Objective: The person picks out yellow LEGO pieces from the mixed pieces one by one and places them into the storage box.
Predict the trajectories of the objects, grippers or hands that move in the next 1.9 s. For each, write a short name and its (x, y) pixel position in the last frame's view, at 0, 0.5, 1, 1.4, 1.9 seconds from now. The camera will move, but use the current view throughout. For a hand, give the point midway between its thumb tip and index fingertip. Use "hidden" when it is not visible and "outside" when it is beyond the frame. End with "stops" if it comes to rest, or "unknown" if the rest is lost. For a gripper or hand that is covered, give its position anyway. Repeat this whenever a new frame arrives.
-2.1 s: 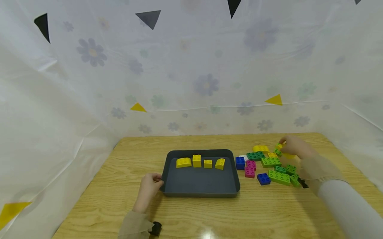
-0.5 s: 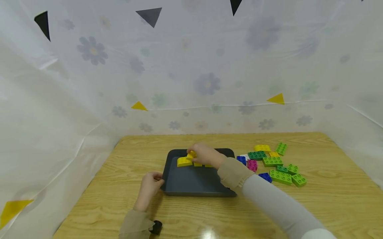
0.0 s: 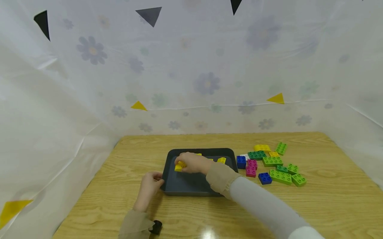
long yellow curved brick: (181, 167) (183, 173) stops
right hand: (180, 168) (180, 175) (181, 178) (180, 177) (182, 158)

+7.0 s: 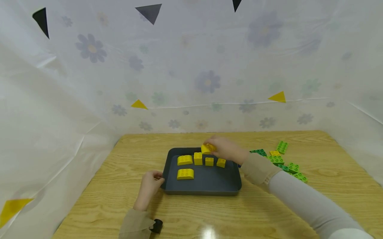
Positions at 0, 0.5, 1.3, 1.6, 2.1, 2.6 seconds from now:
long yellow curved brick: hidden (203, 165) (202, 173) stops

